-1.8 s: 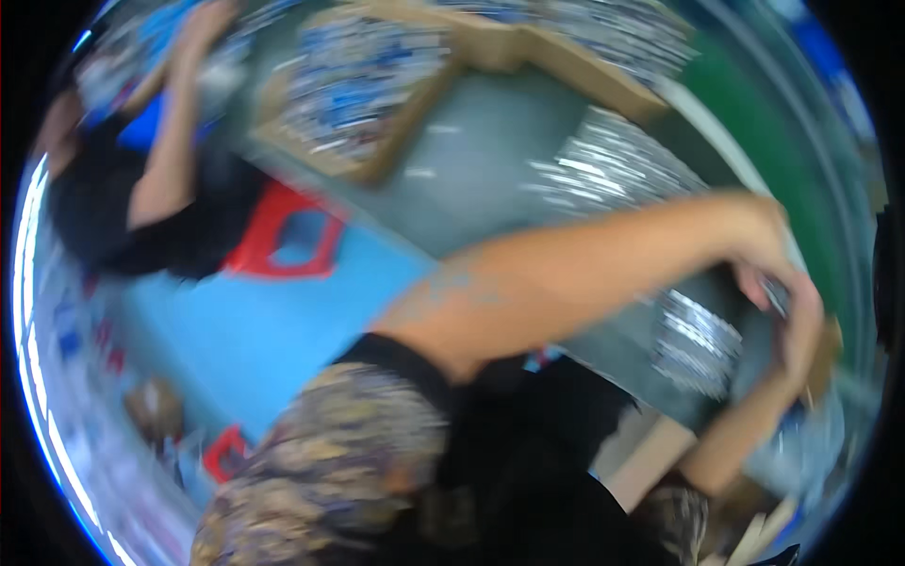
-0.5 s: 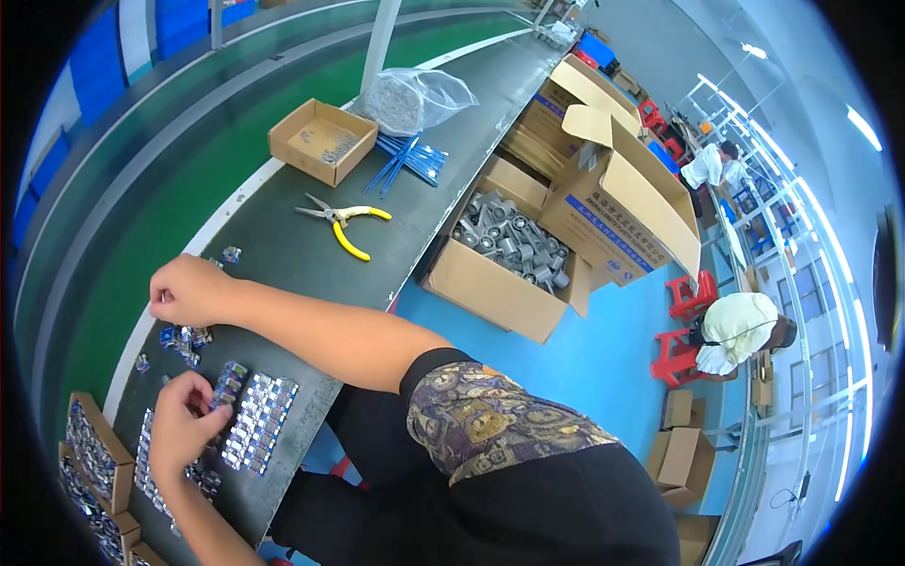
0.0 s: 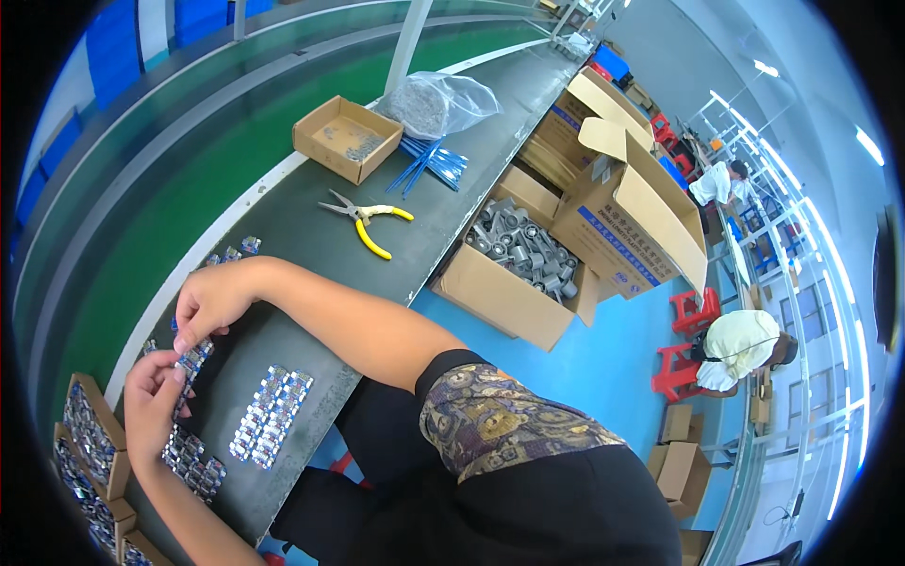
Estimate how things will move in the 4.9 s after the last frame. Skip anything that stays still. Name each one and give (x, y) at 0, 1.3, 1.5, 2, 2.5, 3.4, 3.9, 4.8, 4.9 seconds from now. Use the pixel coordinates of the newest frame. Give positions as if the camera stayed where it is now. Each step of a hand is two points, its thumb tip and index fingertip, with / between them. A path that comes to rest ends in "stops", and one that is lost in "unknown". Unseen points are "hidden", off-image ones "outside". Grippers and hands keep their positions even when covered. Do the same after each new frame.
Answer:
strip of blue and silver circuit boards: (190, 366) (172, 406) (171, 400) (151, 384) (194, 383) (182, 388) (179, 399) (159, 383) (171, 385)
left hand: (179, 373)/(178, 359) (161, 389)/(168, 394) (169, 372)/(181, 382) (154, 351)/(171, 367) (194, 368)/(198, 370) (182, 359)/(191, 364) (175, 363)/(190, 373) (162, 359)/(173, 358) (168, 359)/(180, 361)
right hand: (183, 352)/(199, 350) (166, 388)/(181, 390) (177, 367)/(192, 377) (181, 328)/(188, 322) (198, 352)/(210, 348) (184, 316)/(197, 321) (184, 356)/(201, 359) (173, 323)/(181, 324) (176, 327)/(186, 331)

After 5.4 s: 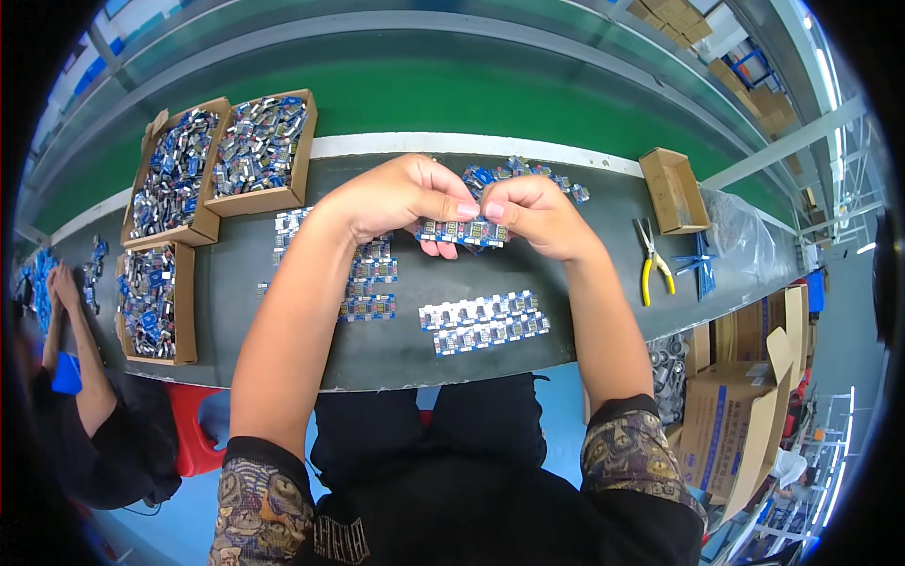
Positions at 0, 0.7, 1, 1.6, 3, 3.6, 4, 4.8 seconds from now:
strip of blue and silver circuit boards: (464, 233) (459, 209) (469, 240) (450, 180) (435, 170) hidden hidden hidden
strip of blue and silver circuit boards: (478, 308) (478, 308) (478, 308) (478, 308) (478, 308) (488, 306) (482, 247) (453, 237)
left hand: (478, 205)/(474, 219) (470, 190)/(468, 198) (485, 213)/(479, 227) (457, 162)/(461, 175) (432, 163)/(422, 167) (479, 316)/(468, 287) (477, 259)/(484, 227) (485, 220)/(477, 233)
right hand: (488, 209)/(490, 228) (495, 180)/(493, 187) (490, 221)/(495, 230) (492, 179)/(494, 185) (486, 177)/(489, 176) (502, 162)/(503, 165) (507, 184)/(508, 194) (490, 207)/(503, 226)

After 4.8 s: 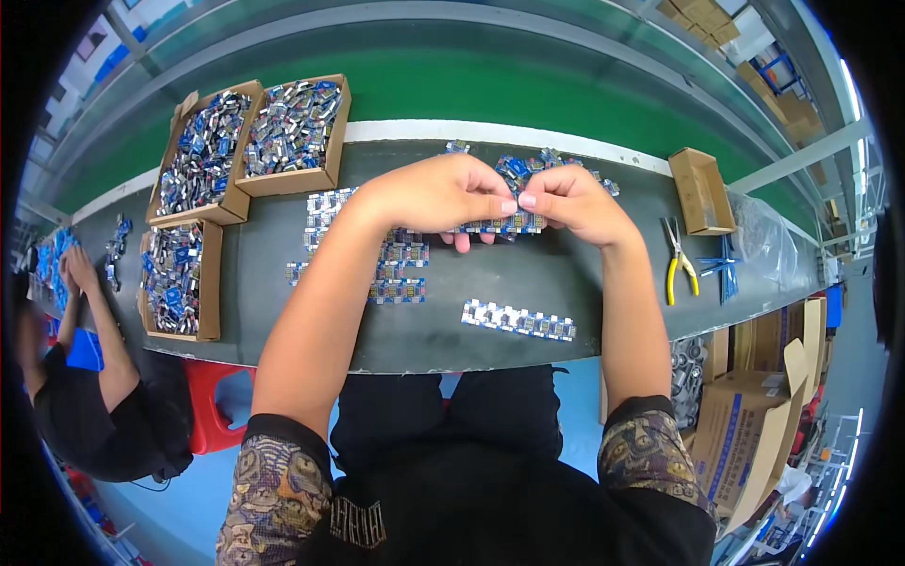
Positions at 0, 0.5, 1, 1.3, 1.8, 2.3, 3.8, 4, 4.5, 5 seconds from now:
strip of blue and silver circuit boards: (484, 225) (471, 209) (468, 182) (465, 218) (455, 179) (470, 216) (508, 211) (503, 173) (506, 202) (498, 156)
left hand: (516, 209)/(507, 222) (512, 179)/(510, 197) (488, 158)/(491, 166) (502, 203)/(498, 209) (490, 147)/(495, 160) (503, 195)/(501, 199) (517, 182)/(521, 198) (507, 148)/(513, 160) (514, 183)/(511, 190) (502, 138)/(508, 150)
right hand: (521, 197)/(532, 216) (530, 176)/(522, 195) (530, 157)/(524, 164) (511, 198)/(515, 212) (522, 175)/(517, 182) (516, 184)/(514, 195) (537, 186)/(534, 205) (560, 157)/(560, 175) (531, 176)/(526, 190) (547, 155)/(543, 162)

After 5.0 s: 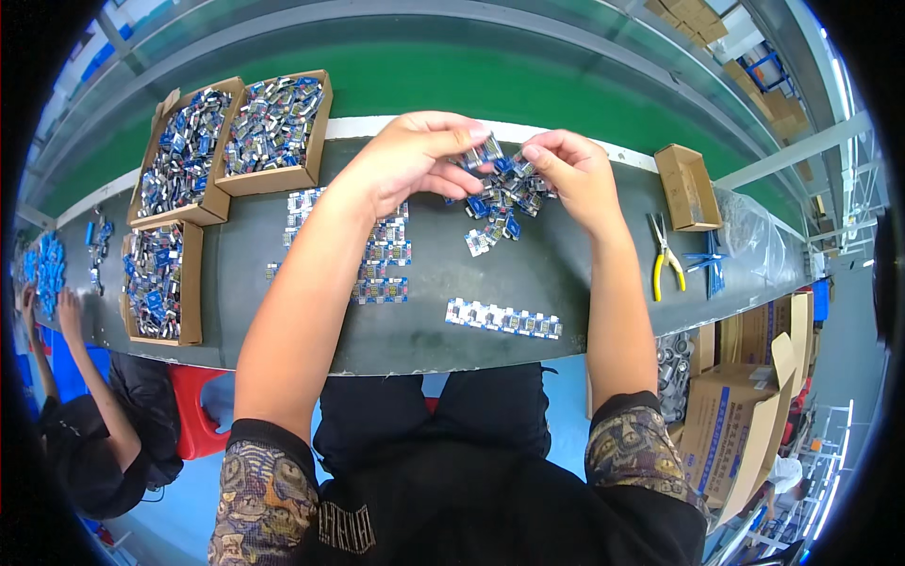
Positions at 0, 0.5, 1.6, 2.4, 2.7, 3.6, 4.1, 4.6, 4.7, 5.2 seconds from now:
strip of blue and silver circuit boards: (481, 151) (502, 171) (449, 152) hidden hidden hidden hidden hidden hidden hidden
strip of blue and silver circuit boards: (503, 318) (503, 318) (503, 318) (504, 242) (473, 236) (449, 204) (424, 164) (459, 219) (464, 215) (444, 161)
left hand: (485, 133)/(491, 145) (497, 159)/(496, 169) (452, 143)/(442, 136) (511, 258)/(518, 236) (492, 238)/(498, 226) (491, 182)/(490, 194) (448, 130)/(462, 129) (477, 200)/(479, 203) (479, 199)/(484, 201) (465, 137)/(468, 140)
right hand: (531, 150)/(527, 157) (521, 160)/(516, 168) (532, 154)/(536, 158) (552, 170)/(539, 185) (517, 214)/(516, 218) (509, 173)/(500, 194) (495, 151)/(501, 149) (493, 202)/(492, 217) (499, 196)/(495, 213) (502, 157)/(499, 151)

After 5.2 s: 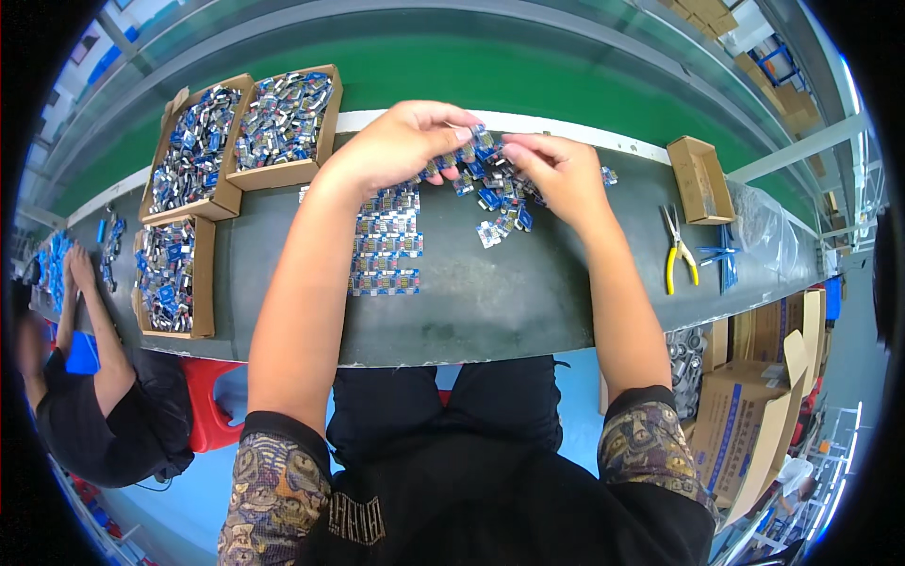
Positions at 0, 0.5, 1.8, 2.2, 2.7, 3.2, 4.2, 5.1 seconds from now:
strip of blue and silver circuit boards: (455, 153) (474, 194) (488, 194) (481, 160) (491, 184) (487, 147) (475, 162) hidden
left hand: (476, 129)/(479, 133) (496, 174)/(491, 184) (498, 173)/(498, 178) (494, 128)/(498, 140) (500, 157)/(497, 170) (496, 123)/(501, 138) (488, 140)/(483, 150) unknown
right hand: (514, 149)/(511, 144) (508, 173)/(508, 184) (510, 173)/(509, 184) (525, 148)/(519, 163) (514, 159)/(511, 171) (547, 132)/(543, 144) (540, 136)/(538, 146) (608, 102)/(602, 111)

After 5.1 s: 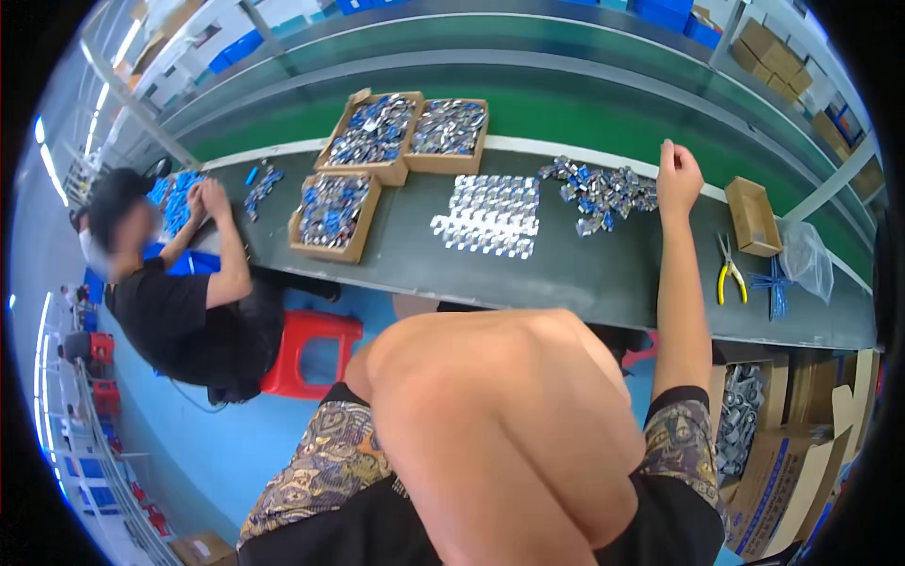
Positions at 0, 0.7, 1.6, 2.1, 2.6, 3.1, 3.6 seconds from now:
strip of blue and silver circuit boards: (485, 245) (485, 245) (485, 245) (485, 245) (485, 245) (488, 244) (507, 236)
left hand: outside outside (517, 366)/(515, 361) (505, 365)/(502, 365) (463, 259)/(459, 248) (476, 259)/(469, 222) (517, 226)/(510, 208)
right hand: (667, 143)/(665, 151) (650, 237)/(635, 241) (649, 228)/(633, 224) (657, 228)/(638, 222) (616, 257)/(610, 250) (524, 261)/(533, 243) (564, 223)/(555, 210)

